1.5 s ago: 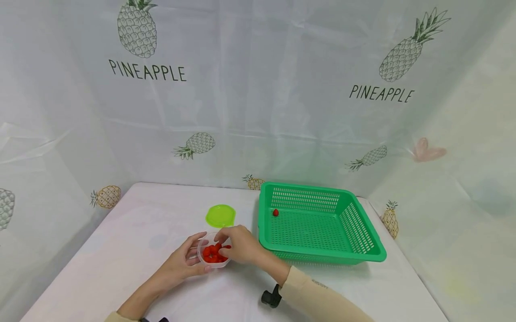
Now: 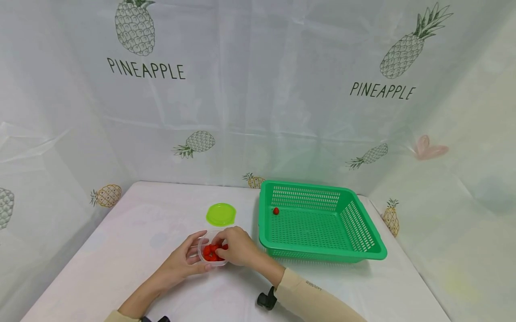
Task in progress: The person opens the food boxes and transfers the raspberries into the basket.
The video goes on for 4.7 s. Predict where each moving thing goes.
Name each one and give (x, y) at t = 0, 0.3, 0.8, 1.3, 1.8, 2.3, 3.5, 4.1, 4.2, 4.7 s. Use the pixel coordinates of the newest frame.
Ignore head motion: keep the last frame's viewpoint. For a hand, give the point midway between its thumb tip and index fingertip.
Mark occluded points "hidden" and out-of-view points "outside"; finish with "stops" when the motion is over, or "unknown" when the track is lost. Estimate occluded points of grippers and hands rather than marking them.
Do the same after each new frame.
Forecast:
red raspberry: hidden hidden hidden (217, 246) (228, 228) (263, 186) (285, 196) (284, 205) (284, 206) (283, 210)
right hand: (213, 253) (212, 252) (212, 253) (215, 251) (226, 233) (262, 190) (286, 198) (285, 207) (285, 208) (284, 212)

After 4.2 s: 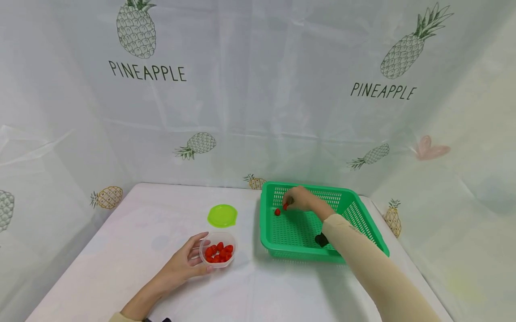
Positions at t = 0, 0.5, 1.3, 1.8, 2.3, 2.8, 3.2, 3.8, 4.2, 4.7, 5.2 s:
right hand: (286, 209) (286, 213) (287, 215) (286, 206) (273, 208) (248, 225) (231, 235) (217, 248) (214, 250) (210, 253) (211, 255)

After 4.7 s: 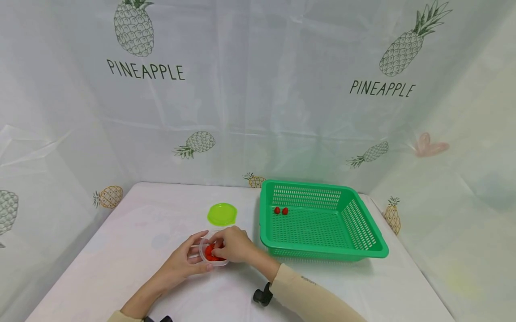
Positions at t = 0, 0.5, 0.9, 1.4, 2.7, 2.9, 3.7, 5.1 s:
red raspberry: hidden (211, 250) (211, 249) (211, 249) (229, 221) (242, 206) (282, 186) (293, 205)
right hand: (210, 252) (211, 253) (211, 255) (212, 254) (229, 224) (243, 209) (284, 189) (296, 207)

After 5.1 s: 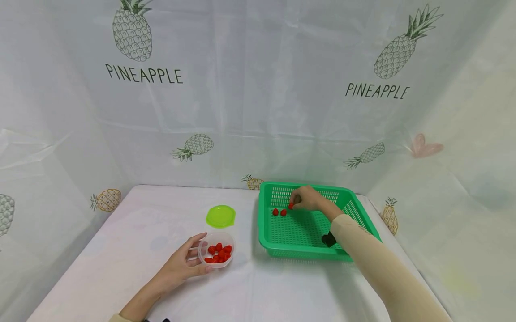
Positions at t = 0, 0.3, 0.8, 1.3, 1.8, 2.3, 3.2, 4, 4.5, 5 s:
right hand: (294, 208) (294, 211) (293, 213) (295, 214) (294, 208) (278, 200) (239, 223) (216, 245) (214, 249) (210, 253)

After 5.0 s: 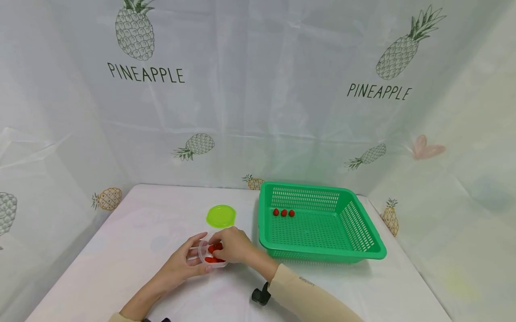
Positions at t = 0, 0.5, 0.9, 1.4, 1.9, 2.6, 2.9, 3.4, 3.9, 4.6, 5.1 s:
red raspberry: (211, 249) (211, 249) (211, 250) (210, 250) (210, 246) (219, 232) (232, 217) (270, 195) (293, 190) (300, 196) (300, 204)
right hand: (210, 253) (210, 252) (209, 253) (208, 253) (207, 249) (216, 237) (230, 223) (269, 200) (293, 193) (301, 200) (302, 206)

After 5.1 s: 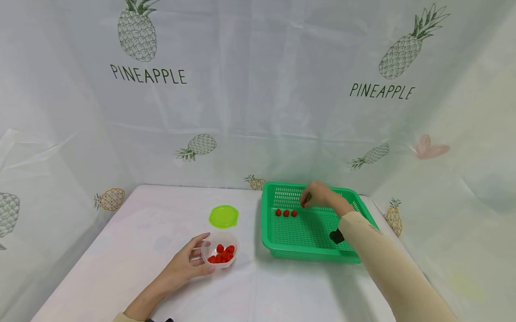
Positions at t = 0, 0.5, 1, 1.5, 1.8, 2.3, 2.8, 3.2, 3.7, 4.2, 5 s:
right hand: (305, 207) (303, 213) (303, 216) (303, 217) (304, 211) (283, 206) (250, 221) (232, 234) (221, 246) (219, 248) (218, 249)

